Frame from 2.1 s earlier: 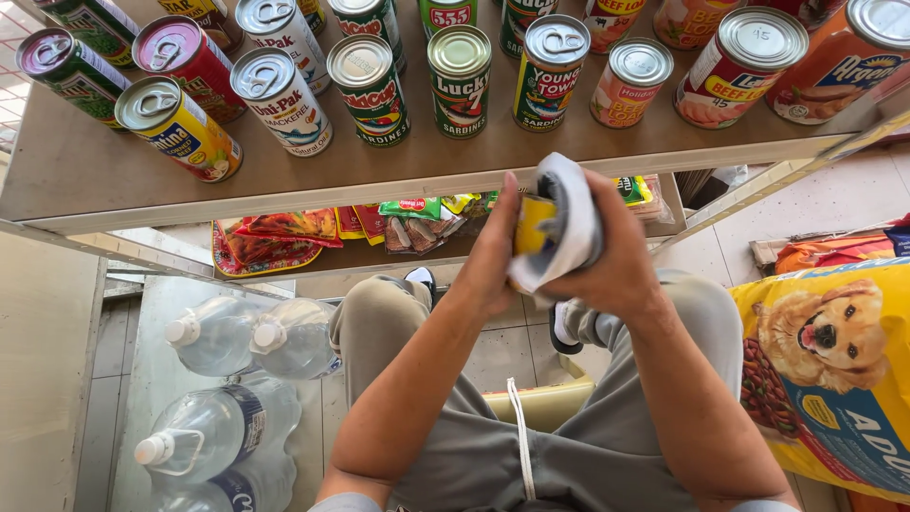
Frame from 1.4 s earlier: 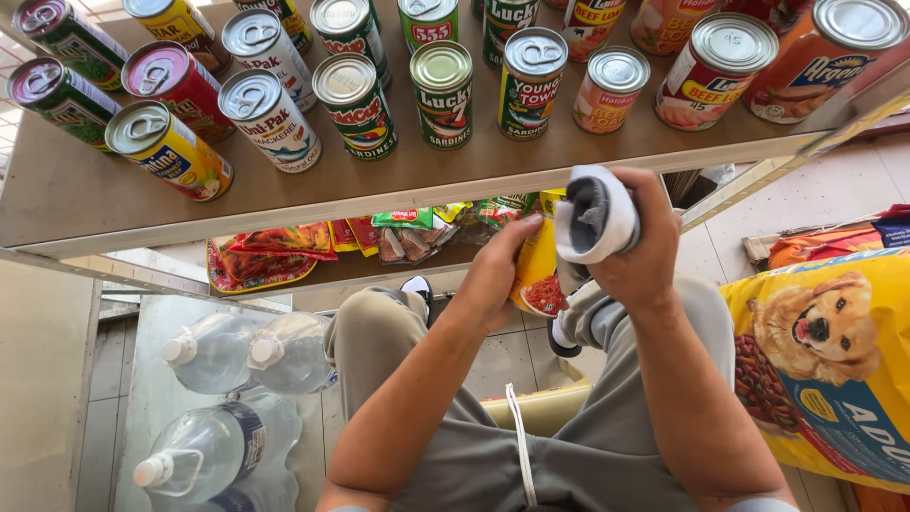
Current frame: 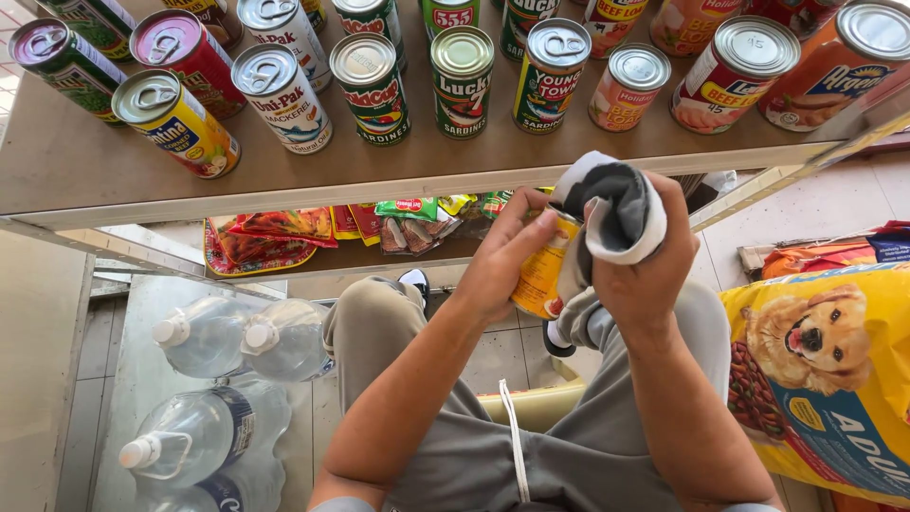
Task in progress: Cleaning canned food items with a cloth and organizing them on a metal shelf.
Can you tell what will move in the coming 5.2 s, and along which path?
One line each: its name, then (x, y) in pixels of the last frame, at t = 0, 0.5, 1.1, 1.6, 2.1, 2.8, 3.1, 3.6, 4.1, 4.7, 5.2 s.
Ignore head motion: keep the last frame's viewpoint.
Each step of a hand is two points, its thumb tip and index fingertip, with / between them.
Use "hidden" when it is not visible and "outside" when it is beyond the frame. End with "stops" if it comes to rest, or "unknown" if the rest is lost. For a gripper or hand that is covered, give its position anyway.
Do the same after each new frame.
yellow Argentina corned beef can: (546, 266) (548, 262) (529, 265) (532, 263) (531, 254) (530, 251) (540, 263) (544, 243) (537, 241) (553, 244) (541, 251)
grey and white cloth: (609, 216) (603, 212) (582, 210) (591, 226) (573, 225) (572, 229) (588, 233) (589, 217) (579, 223) (650, 179) (595, 217)
left hand: (542, 211)/(553, 203) (522, 189)/(558, 204) (529, 198)/(552, 211) (532, 214)/(547, 199) (517, 193)/(549, 206) (525, 204)/(544, 198) (530, 193)/(565, 206) (534, 202)/(535, 187) (527, 195)/(533, 195) (551, 209)/(560, 202) (521, 196)/(563, 204)
right hand: (583, 196)/(610, 175) (566, 220)/(605, 174) (561, 232)/(589, 172) (554, 245)/(581, 186) (543, 255)/(569, 180) (537, 251)/(577, 183) (548, 252)/(594, 183) (543, 250)/(597, 168) (534, 274)/(576, 178) (673, 187)/(654, 159) (556, 246)/(595, 170)

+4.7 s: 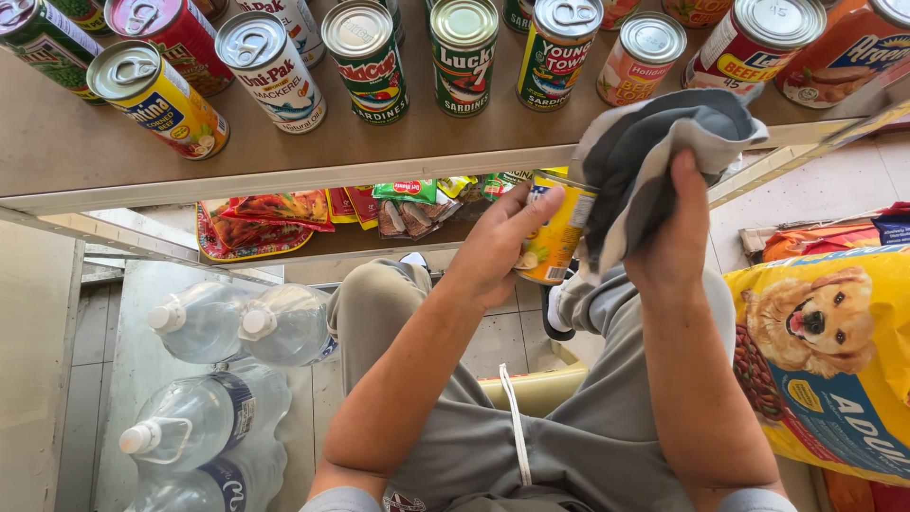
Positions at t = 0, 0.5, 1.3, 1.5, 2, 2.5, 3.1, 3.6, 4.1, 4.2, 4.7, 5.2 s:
yellow Argentina corned beef can: (553, 228) (541, 235) (542, 229) (557, 236) (558, 234) (569, 233) (528, 211) (533, 221) (551, 213) (541, 214) (520, 223) (521, 223)
grey and white cloth: (654, 159) (597, 199) (579, 207) (616, 195) (623, 197) (695, 174) (574, 257) (560, 247) (657, 233) (639, 236) (575, 269) (582, 285)
left hand: (550, 191)/(560, 185) (520, 178)/(563, 187) (534, 184)/(553, 186) (560, 201)/(564, 183) (564, 199)/(556, 173) (606, 278)/(575, 185) (573, 217)/(544, 150) (562, 217)/(556, 165) (579, 233)/(552, 150) (575, 234)/(541, 155) (571, 244)/(534, 181) (564, 255)/(537, 189)
right hand: (679, 167)/(659, 138) (556, 230)/(597, 150) (547, 238)/(587, 154) (575, 194)/(610, 152) (575, 213)/(614, 150) (671, 169)/(680, 152) (541, 254)/(562, 200) (532, 242)/(573, 190) (629, 248)/(614, 193) (605, 251)/(595, 200) (548, 268)/(553, 214) (550, 275)/(549, 232)

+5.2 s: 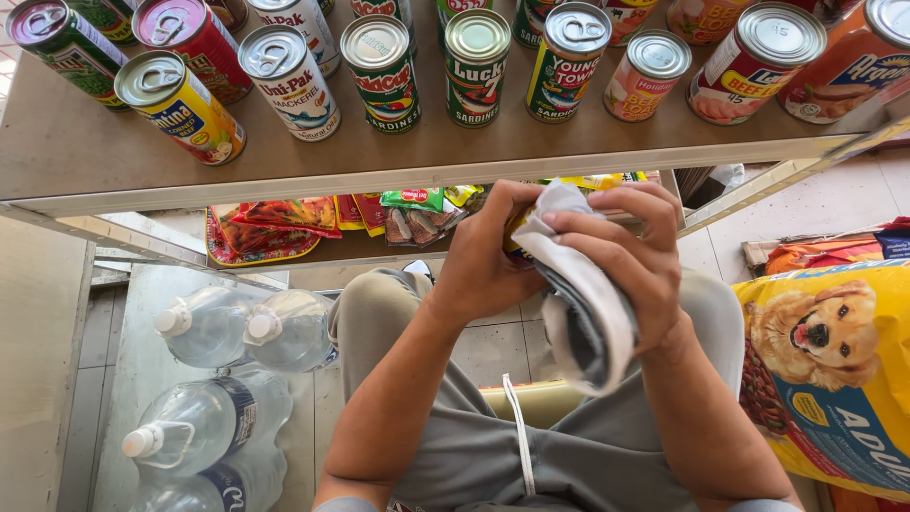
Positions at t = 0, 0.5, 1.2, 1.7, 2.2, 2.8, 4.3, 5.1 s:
yellow Argentina corned beef can: (523, 232) (540, 237) (529, 215) (531, 242) (526, 217) (544, 227) (533, 233) (536, 246)
grey and white cloth: (583, 292) (672, 245) (667, 252) (602, 293) (669, 261) (647, 254) (577, 293) (570, 310)
left hand: (565, 263)/(539, 199) (570, 281)/(544, 200) (561, 237)/(525, 184) (563, 279)/(548, 202) (566, 240)/(530, 183) (581, 254)/(545, 182) (571, 258)/(566, 202) (555, 284)/(559, 198)
right hand: (551, 282)/(551, 240) (660, 250)/(652, 171) (675, 261)/(683, 216) (569, 274)/(572, 235) (651, 272)/(641, 195) (619, 227)/(637, 201) (571, 283)/(564, 248) (534, 297)/(546, 266)

